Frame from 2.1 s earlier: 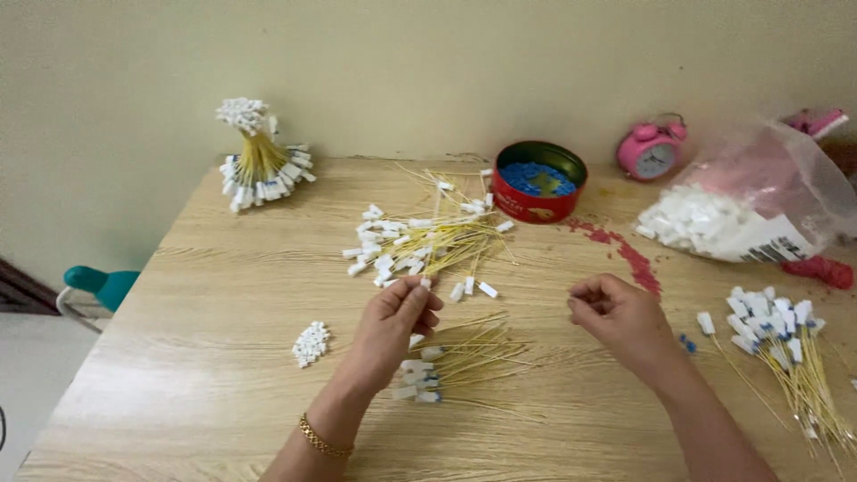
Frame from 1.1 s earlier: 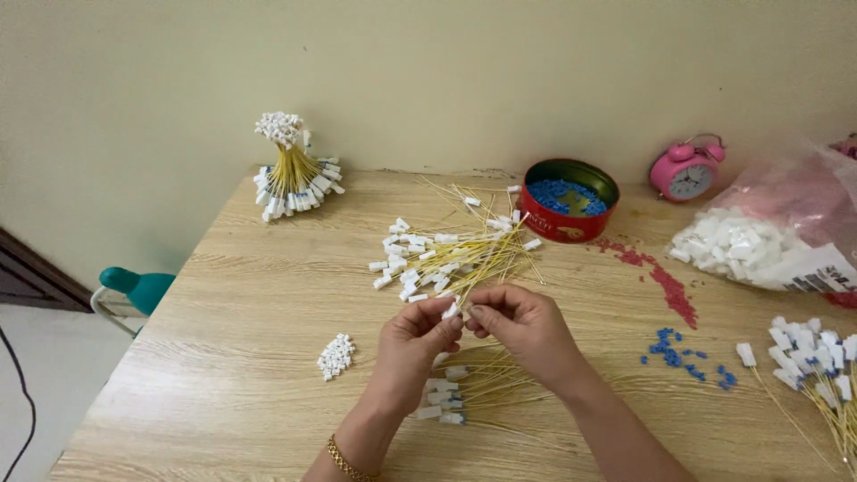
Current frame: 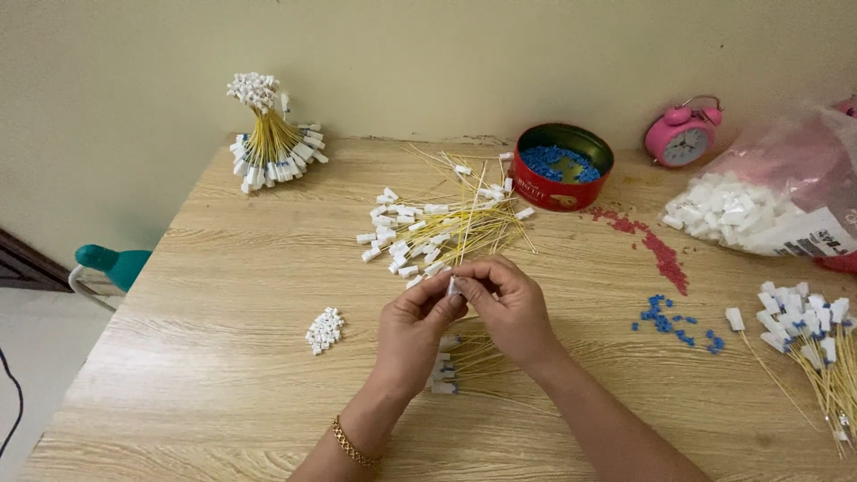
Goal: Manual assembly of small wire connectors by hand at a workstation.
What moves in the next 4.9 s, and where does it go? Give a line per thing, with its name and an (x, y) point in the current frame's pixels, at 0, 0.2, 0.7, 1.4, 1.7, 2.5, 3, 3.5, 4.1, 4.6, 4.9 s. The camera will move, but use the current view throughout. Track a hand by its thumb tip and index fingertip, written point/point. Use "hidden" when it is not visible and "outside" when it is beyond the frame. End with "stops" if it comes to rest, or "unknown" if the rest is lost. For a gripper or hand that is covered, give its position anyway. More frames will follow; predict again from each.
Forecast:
yellow wire with white connector: (454, 285) (453, 286) (450, 284) (445, 327) hidden hidden hidden hidden hidden hidden hidden
yellow wire with white connector: (474, 277) (474, 277) (474, 277) (474, 277) (474, 277) (472, 255) (456, 273) (456, 272) (447, 276) (411, 300) (434, 326)
small blue plastic clip: hidden hidden hidden hidden hidden hidden hidden hidden (450, 272) (421, 301) hidden
left hand: (454, 296)/(457, 274) (453, 297)/(458, 278) (444, 292)/(451, 272) (446, 320)/(437, 320) (485, 292)/(471, 272) (475, 263)/(466, 261) (462, 285)/(464, 262) (458, 279)/(467, 262) (447, 282)/(454, 268) (418, 309)/(419, 301) (437, 331)/(432, 328)
right hand: (461, 282)/(457, 276) (460, 281)/(451, 275) (463, 291)/(445, 274) (638, 325)/(659, 332) (629, 315)/(638, 320) (520, 258)/(512, 245) (467, 266)/(461, 261) (466, 270)/(456, 261) (465, 283)/(449, 265) (652, 297)/(654, 293) (637, 313)/(648, 305)

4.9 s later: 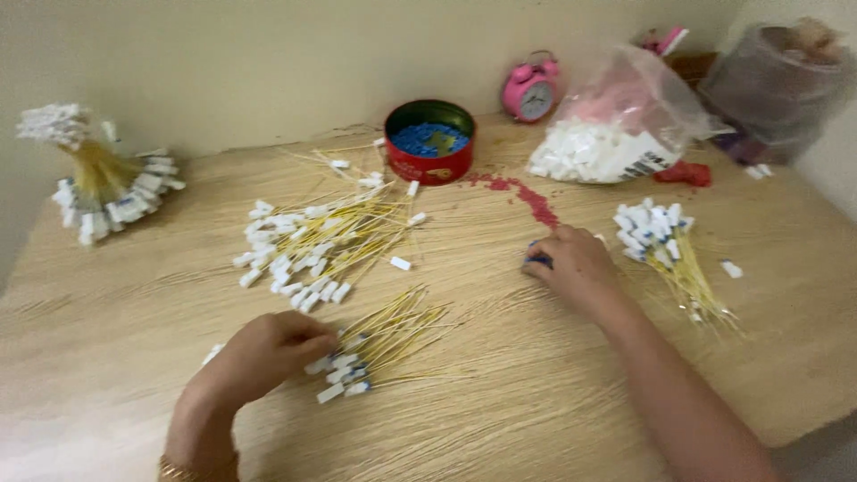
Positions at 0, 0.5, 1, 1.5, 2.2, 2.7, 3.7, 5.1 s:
yellow wire with white connector: (416, 220) (416, 220) (423, 188) (429, 156) (325, 230) (337, 231) (346, 234) (313, 342)
left hand: (334, 341)/(332, 339) (406, 251)/(399, 245) (438, 201)/(413, 201) (434, 156)/(426, 153) (330, 238)/(323, 230) (323, 243)/(330, 237) (337, 245)/(347, 223) (306, 307)/(310, 293)
right hand: (525, 270)/(534, 259) (515, 267)/(520, 261) (523, 106)/(511, 100) (550, 110)/(542, 94) (340, 227)/(333, 221) (347, 234)/(344, 229) (346, 240)/(328, 223) (546, 246)/(550, 242)

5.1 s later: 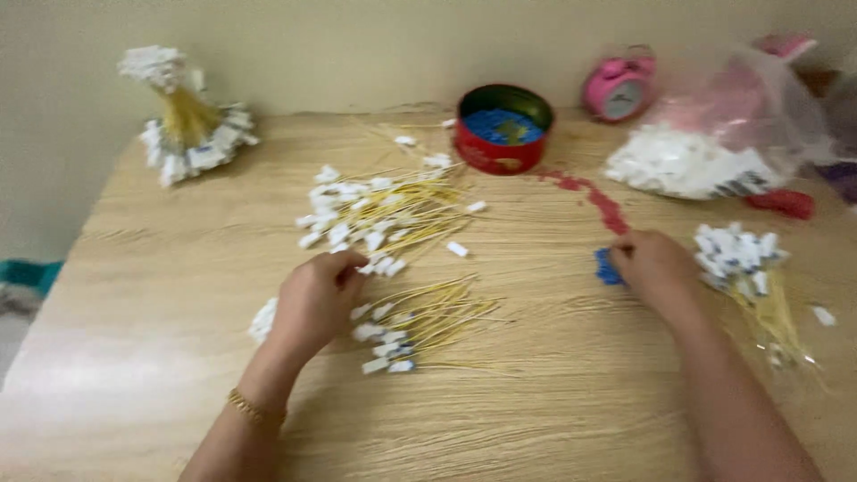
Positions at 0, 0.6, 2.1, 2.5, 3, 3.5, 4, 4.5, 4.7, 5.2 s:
yellow wire with white connector: (395, 268) (396, 269) (417, 227) (415, 227) (400, 264) hidden hidden hidden hidden hidden
yellow wire with white connector: (458, 249) (458, 249) (458, 249) (458, 249) (458, 249) (458, 249) (455, 232) (451, 214) (450, 207) (413, 183)
small blue plastic clip: hidden (509, 200) (422, 218) (416, 238) (409, 260) hidden hidden hidden hidden hidden
left hand: (358, 276)/(363, 263) (404, 282)/(390, 269) (431, 236)/(428, 223) (426, 233)/(424, 222) (407, 276)/(402, 263) (466, 258)/(451, 239) (470, 245)/(455, 245) (464, 247)/(443, 237) (455, 220)/(439, 221) (407, 188)/(418, 174)
right hand: (609, 253)/(613, 249) (517, 202)/(509, 195) (432, 220)/(423, 213) (435, 230)/(418, 214) (549, 201)/(537, 183) (638, 254)/(636, 250) (618, 269)/(619, 264) (630, 243)/(636, 241) (612, 234)/(615, 225) (480, 195)/(471, 185)

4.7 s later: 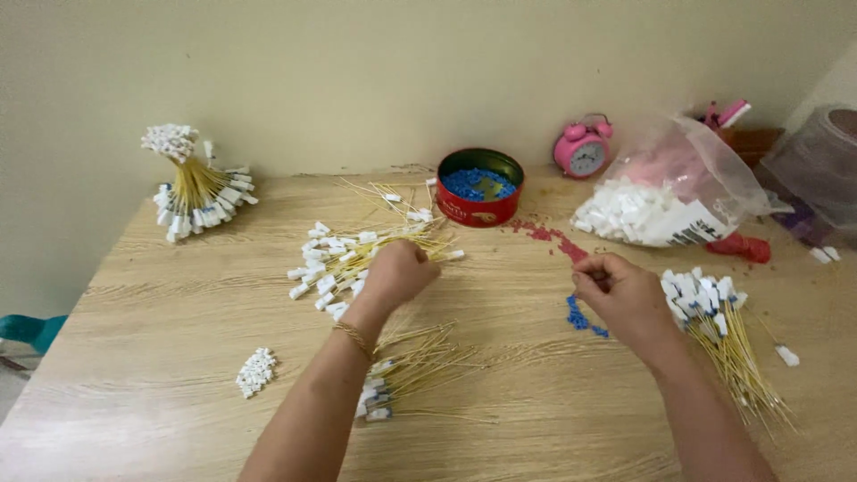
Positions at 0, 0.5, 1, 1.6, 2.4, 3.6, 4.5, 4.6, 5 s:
yellow wire with white connector: (431, 258) (393, 238) (402, 256) (393, 258) (370, 362) (380, 353) hidden hidden hidden
yellow wire with white connector: hidden hidden hidden hidden (371, 306) (379, 307) (391, 254) (402, 256) (403, 255)
small blue plastic clip: hidden (444, 242) (421, 248) (394, 254) (381, 365) hidden hidden hidden hidden
left hand: (435, 270)/(421, 272) (386, 243)/(398, 230) (402, 262)/(413, 249) (392, 262)/(402, 247) (377, 370)/(380, 352) (383, 315)/(373, 308) (395, 264)/(390, 254) (402, 268)/(398, 258) (405, 266)/(404, 241)
right hand: (575, 279)/(578, 271) (450, 247)/(443, 239) (408, 252)/(401, 247) (407, 268)/(390, 251) (577, 291)/(577, 285) (473, 254)/(468, 245) (413, 257)/(405, 248) (416, 254)/(410, 247) (418, 247)/(407, 241)

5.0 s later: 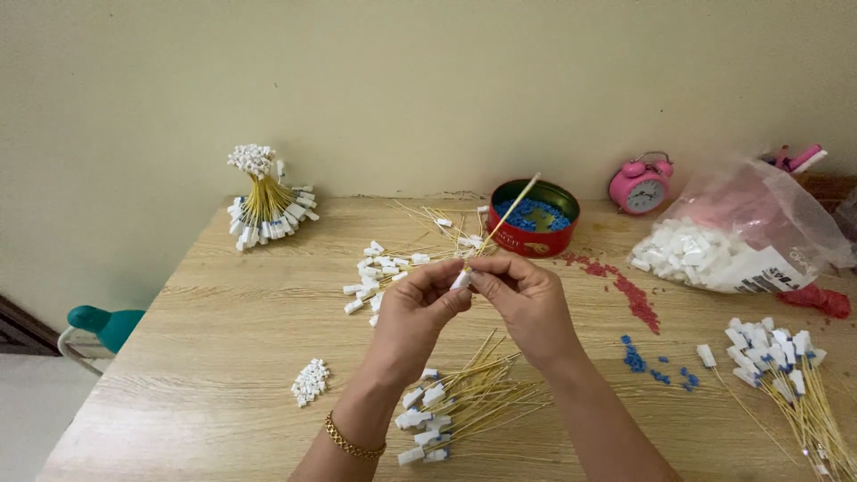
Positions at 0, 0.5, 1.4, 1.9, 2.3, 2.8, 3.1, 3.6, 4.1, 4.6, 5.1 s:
yellow wire with white connector: (462, 280) (458, 279) (426, 374) (426, 374) hidden hidden hidden hidden hidden hidden hidden
yellow wire with white connector: hidden hidden hidden hidden hidden (411, 312) (426, 326) (431, 320) stops
left hand: (465, 291)/(464, 266) (457, 287)/(462, 268) (410, 367)/(411, 357) (378, 341)/(376, 332) (411, 349)/(395, 349) (420, 321)/(415, 316) (434, 335)/(434, 326) (430, 329)/(433, 321) (437, 328)/(435, 317) stops
right hand: (479, 274)/(468, 267) (472, 286)/(459, 268) (629, 332)/(638, 333) (621, 343)/(634, 341) (640, 321)/(650, 324) (662, 367)/(672, 362) (654, 359)/(664, 360) (476, 307)/(467, 312) (440, 314)/(435, 307) (443, 319)/(433, 310) (446, 318)/(437, 312)

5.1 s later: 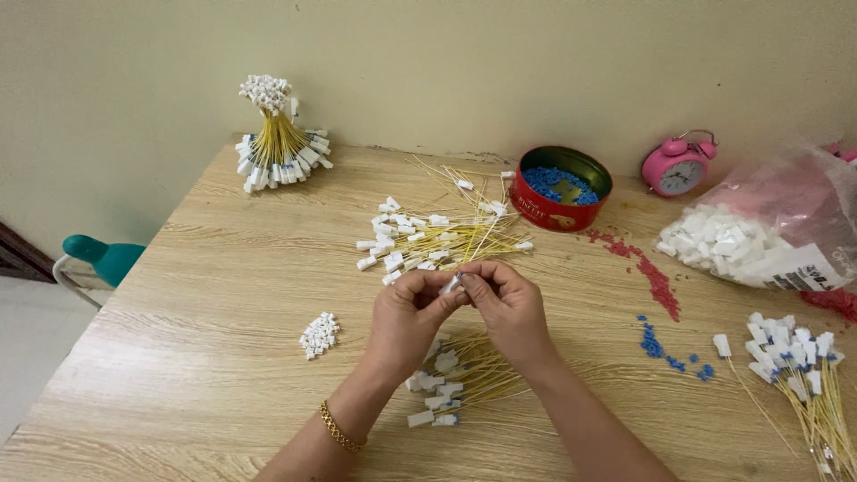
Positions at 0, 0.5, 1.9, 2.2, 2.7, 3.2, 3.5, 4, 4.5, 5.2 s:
yellow wire with white connector: (451, 284) (449, 283) (448, 330) hidden hidden hidden hidden hidden hidden hidden
yellow wire with white connector: hidden hidden (442, 286) (448, 278) (460, 265) (456, 271) (458, 273) (459, 274) (448, 281) (446, 329)
small blue plastic clip: hidden hidden hidden hidden (526, 260) (463, 265) (460, 268) (455, 273) (451, 278) (454, 332)
left hand: (461, 293)/(460, 282) (454, 291)/(456, 279) (428, 300)/(423, 287) (443, 303)/(425, 294) (458, 272)/(461, 271) (459, 277)/(463, 277) (462, 281)/(466, 270) (461, 284)/(467, 274) (452, 284)/(456, 275) (430, 309)/(422, 302)
right hand: (469, 279)/(459, 272) (465, 294)/(451, 278) (650, 304)/(653, 309) (638, 294)/(646, 294) (536, 256)/(523, 251) (471, 267)/(464, 261) (469, 270)/(459, 261) (472, 282)/(457, 265) (466, 288)/(451, 271) (670, 322)/(672, 325)

